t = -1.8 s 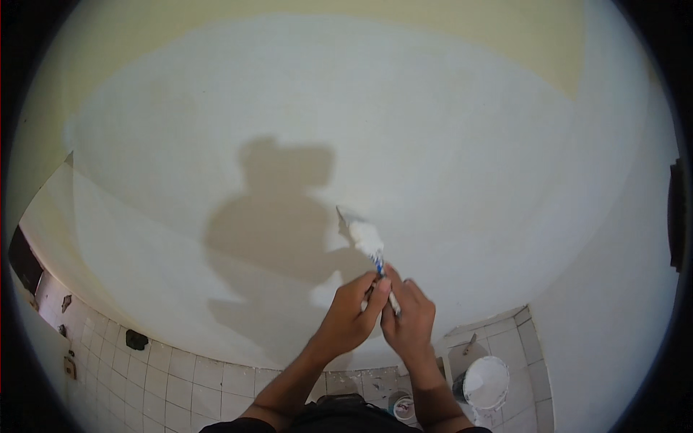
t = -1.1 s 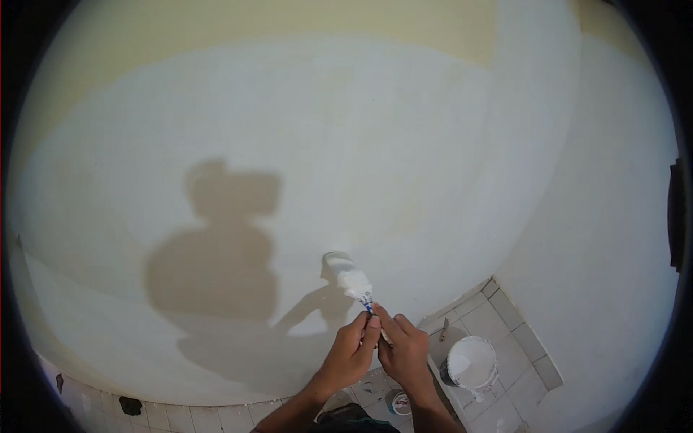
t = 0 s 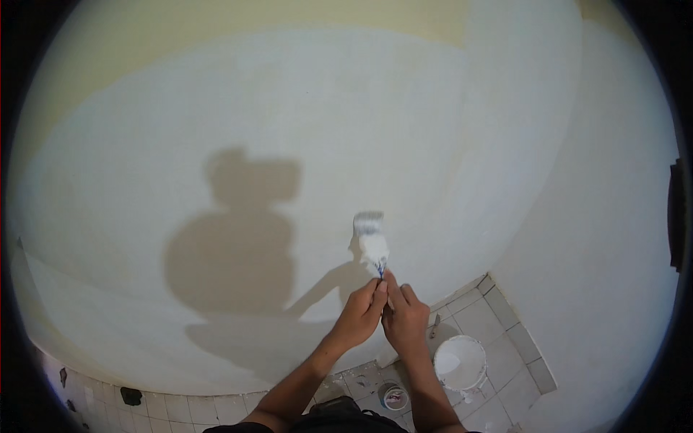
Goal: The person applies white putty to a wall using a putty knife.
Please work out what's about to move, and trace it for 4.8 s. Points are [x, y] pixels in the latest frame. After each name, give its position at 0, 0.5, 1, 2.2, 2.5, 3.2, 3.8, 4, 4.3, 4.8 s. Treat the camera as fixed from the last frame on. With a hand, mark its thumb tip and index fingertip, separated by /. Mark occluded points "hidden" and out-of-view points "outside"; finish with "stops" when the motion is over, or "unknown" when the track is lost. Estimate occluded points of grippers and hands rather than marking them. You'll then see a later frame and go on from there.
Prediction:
paintbrush with blue and white handle: [377, 255] [400, 207] [375, 240] [351, 234] [351, 256] [347, 164] [319, 113] [318, 56] [294, 124] [287, 121]
left hand: [386, 285]/[386, 295] [414, 222]/[418, 242] [391, 271]/[391, 284] [358, 261]/[367, 271] [357, 272]/[367, 285] [358, 204]/[361, 222] [337, 120]/[340, 162] [334, 78]/[344, 127] [305, 148]/[319, 180] [292, 160]/[306, 169]
right hand: [386, 300]/[389, 271] [411, 244]/[415, 215] [389, 287]/[392, 260] [367, 280]/[365, 249] [366, 295]/[360, 266] [359, 229]/[366, 186] [342, 160]/[341, 117] [336, 126]/[337, 74] [327, 186]/[315, 139] [309, 184]/[303, 137]

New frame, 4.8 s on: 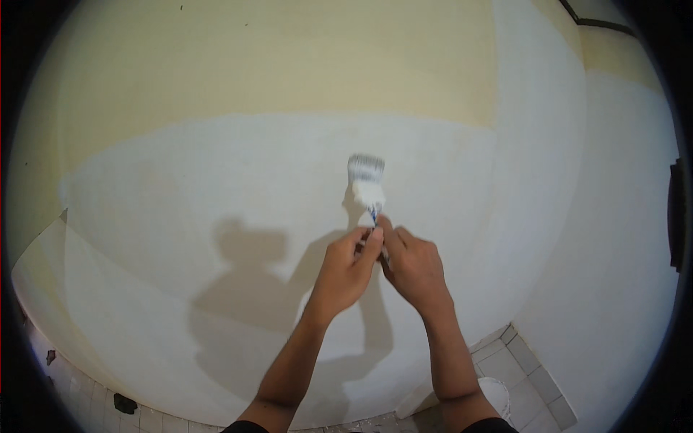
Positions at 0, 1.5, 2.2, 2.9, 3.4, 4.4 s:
paintbrush with blue and white handle: [371, 201] [439, 399] [438, 405] [452, 402] [459, 392] [482, 350]
left hand: [380, 234]/[384, 240] [424, 397]/[424, 401] [422, 394]/[420, 400] [426, 396]/[424, 402] [445, 396]/[440, 404] [468, 364]/[463, 372]
right hand: [384, 250]/[383, 215] [437, 403]/[434, 407] [433, 414]/[427, 412] [443, 407]/[428, 408] [451, 405]/[436, 399] [473, 375]/[450, 370]

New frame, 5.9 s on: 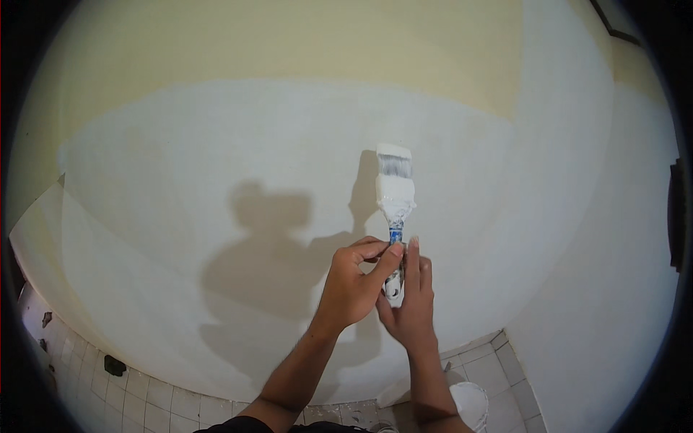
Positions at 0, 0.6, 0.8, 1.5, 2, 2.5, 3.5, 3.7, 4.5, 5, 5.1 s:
paintbrush with blue and white handle: [396, 216] [396, 177] [392, 167] [377, 198] [379, 157] [369, 202] [414, 152] [427, 128] [348, 126] [352, 131] [347, 145]
left hand: [397, 250]/[403, 254] [394, 205]/[401, 214] [390, 195]/[398, 199] [369, 225]/[384, 238] [366, 198]/[387, 213] [371, 228]/[387, 251] [406, 213]/[415, 243] [404, 209]/[414, 238] [356, 200]/[359, 227] [340, 211]/[338, 235] [338, 206]/[339, 228]
right hand: [384, 288]/[416, 239] [401, 230]/[402, 191] [399, 216]/[396, 183] [388, 238]/[381, 209] [387, 203]/[381, 172] [385, 246]/[373, 206] [426, 170]/[421, 152] [435, 156]/[430, 133] [364, 175]/[352, 140] [367, 178]/[353, 142] [364, 192]/[348, 156]

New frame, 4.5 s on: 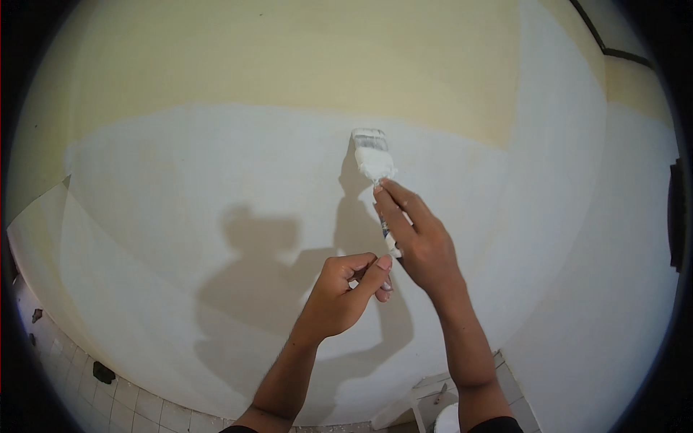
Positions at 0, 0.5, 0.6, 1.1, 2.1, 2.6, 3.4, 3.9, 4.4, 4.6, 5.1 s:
paintbrush with blue and white handle: [378, 176] [382, 183] [373, 194] [364, 180] [365, 213] [354, 266] [331, 308] [315, 263] [327, 288] [362, 243] [328, 324]
left hand: [386, 264]/[387, 290] [368, 275]/[365, 297] [366, 269]/[365, 290] [351, 268]/[348, 292] [347, 312]/[345, 330] [344, 331]/[342, 349] [326, 334]/[328, 352] [310, 334]/[311, 350] [309, 337]/[310, 352] [315, 337]/[312, 352] [317, 335]/[318, 351]
right hand: [392, 232]/[384, 196] [394, 234]/[385, 198] [387, 245]/[375, 210] [379, 234]/[367, 195] [381, 256]/[367, 227] [373, 295]/[363, 269] [357, 339]/[337, 312] [332, 301]/[319, 276] [344, 322]/[330, 299] [370, 279]/[363, 257] [348, 350]/[331, 327]

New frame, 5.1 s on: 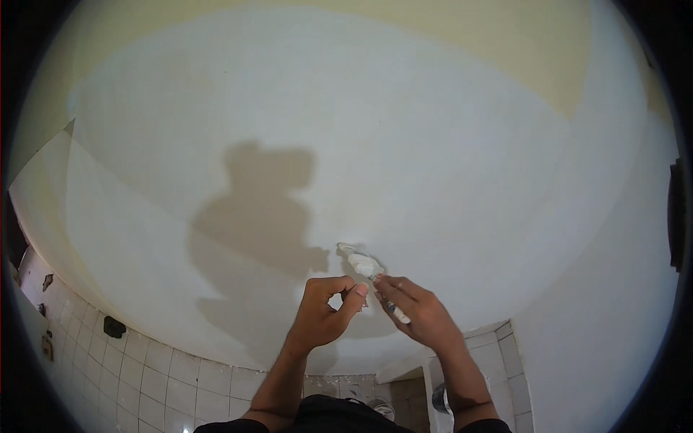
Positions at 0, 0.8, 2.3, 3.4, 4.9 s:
paintbrush with blue and white handle: [371, 273] [376, 273] [395, 163] [462, 111] [347, 146]
left hand: [362, 287]/[360, 305] [361, 290]/[358, 308] [375, 263]/[371, 291] [423, 240]/[409, 270] [306, 268]/[322, 297]
right hand: [390, 305]/[377, 277] [391, 305]/[385, 285] [410, 226]/[401, 181] [468, 192]/[473, 133] [373, 181]/[359, 150]

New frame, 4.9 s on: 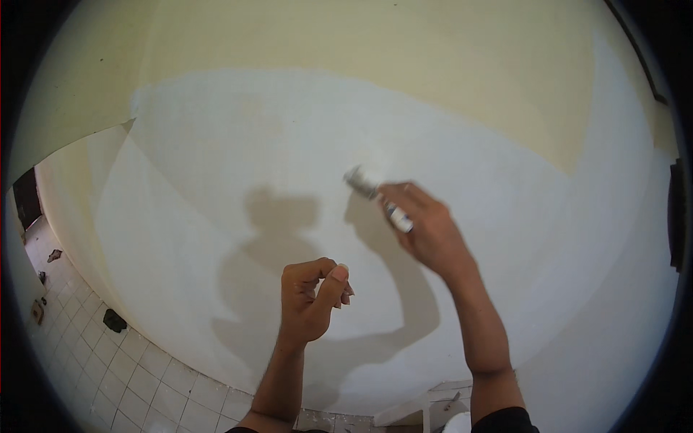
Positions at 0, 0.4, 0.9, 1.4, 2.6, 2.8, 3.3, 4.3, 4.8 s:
paintbrush with blue and white handle: [378, 192] [367, 205] [412, 189] [384, 281] [452, 418] outside outside outside outside
left hand: [342, 266]/[348, 292] [339, 266]/[344, 293] [357, 277]/[359, 302] [373, 305]/[375, 327] [433, 414]/[423, 420] [428, 432]/outside outside [417, 427]/outside [436, 429]/outside
right hand: [393, 218]/[386, 195] [373, 250]/[365, 220] [423, 215]/[421, 189] [398, 310]/[397, 289] [444, 426]/[444, 426] outside outside outside outside

